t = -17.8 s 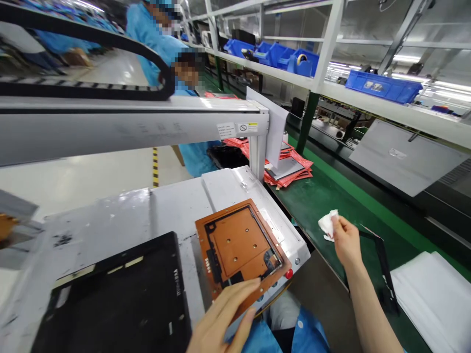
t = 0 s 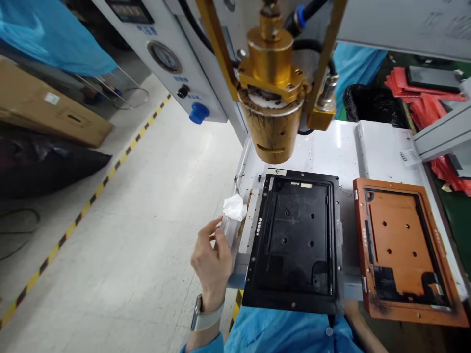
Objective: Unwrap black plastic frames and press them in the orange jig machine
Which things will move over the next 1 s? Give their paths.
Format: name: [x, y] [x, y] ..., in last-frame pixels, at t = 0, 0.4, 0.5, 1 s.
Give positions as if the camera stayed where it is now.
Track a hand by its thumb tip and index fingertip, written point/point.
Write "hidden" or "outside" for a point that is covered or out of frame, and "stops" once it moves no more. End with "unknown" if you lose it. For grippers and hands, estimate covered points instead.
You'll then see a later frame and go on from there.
left hand: [219, 230]/[220, 221] [256, 235]/[262, 221] [315, 245]/[322, 235] [355, 247]/[344, 239]

